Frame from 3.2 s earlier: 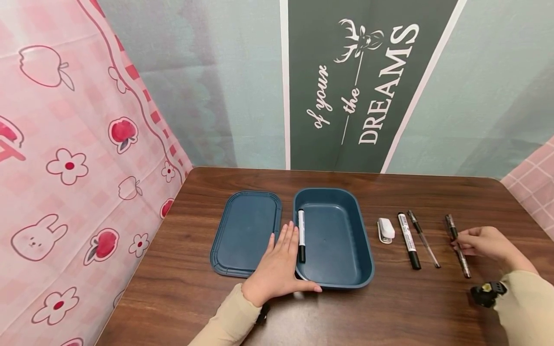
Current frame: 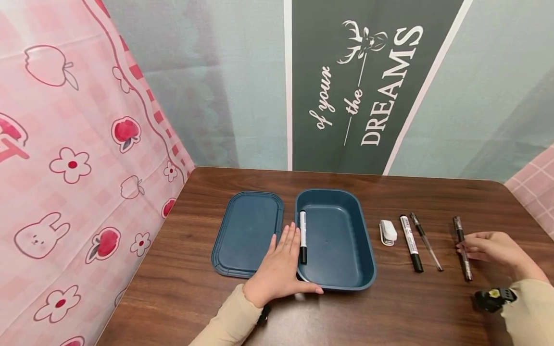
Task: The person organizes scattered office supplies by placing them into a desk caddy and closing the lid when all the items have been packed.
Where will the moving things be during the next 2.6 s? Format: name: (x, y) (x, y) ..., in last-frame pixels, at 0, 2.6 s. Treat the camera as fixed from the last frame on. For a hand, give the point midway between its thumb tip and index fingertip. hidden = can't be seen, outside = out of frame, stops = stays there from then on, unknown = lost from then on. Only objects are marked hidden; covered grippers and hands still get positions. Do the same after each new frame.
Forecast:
clear gel pen with black grip: (463, 249) (457, 237)
right hand: (470, 247) (464, 235)

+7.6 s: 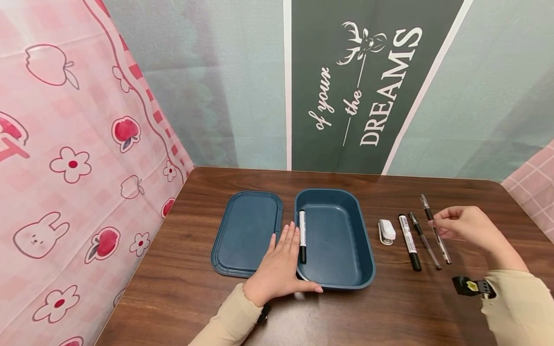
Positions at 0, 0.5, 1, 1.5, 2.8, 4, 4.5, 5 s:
clear gel pen with black grip: (435, 229) (432, 228) (428, 228) (421, 227) (411, 226) (391, 225) (383, 225) (377, 226)
right hand: (442, 225) (439, 224) (436, 223) (428, 222) (417, 222) (397, 222) (388, 222) (381, 223)

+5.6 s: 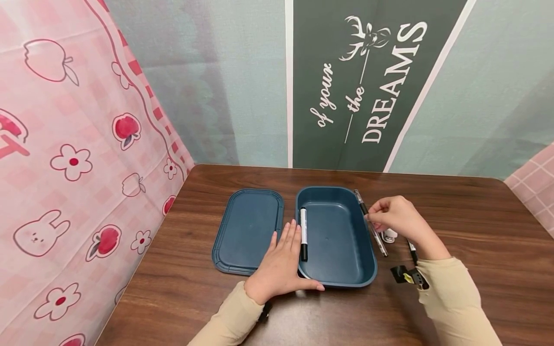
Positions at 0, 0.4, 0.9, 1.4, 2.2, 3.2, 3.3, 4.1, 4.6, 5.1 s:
clear gel pen with black grip: (371, 223) (364, 223) (356, 223) (345, 222) (323, 226) (311, 232) (311, 232) (309, 237) stops
right hand: (375, 220) (368, 220) (359, 220) (349, 220) (327, 223) (318, 231) (318, 232) stops

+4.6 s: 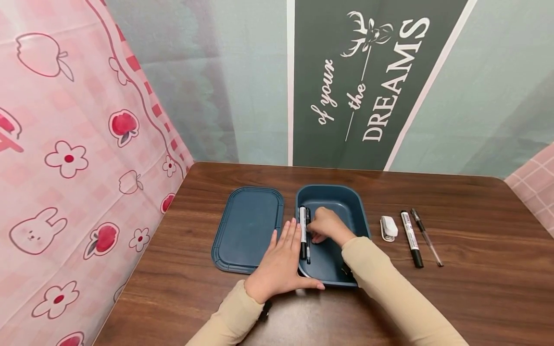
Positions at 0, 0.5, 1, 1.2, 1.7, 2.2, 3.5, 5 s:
right hand: (316, 234) (317, 234) (317, 233) (316, 231) (315, 226) (316, 220) (321, 211) (339, 205)

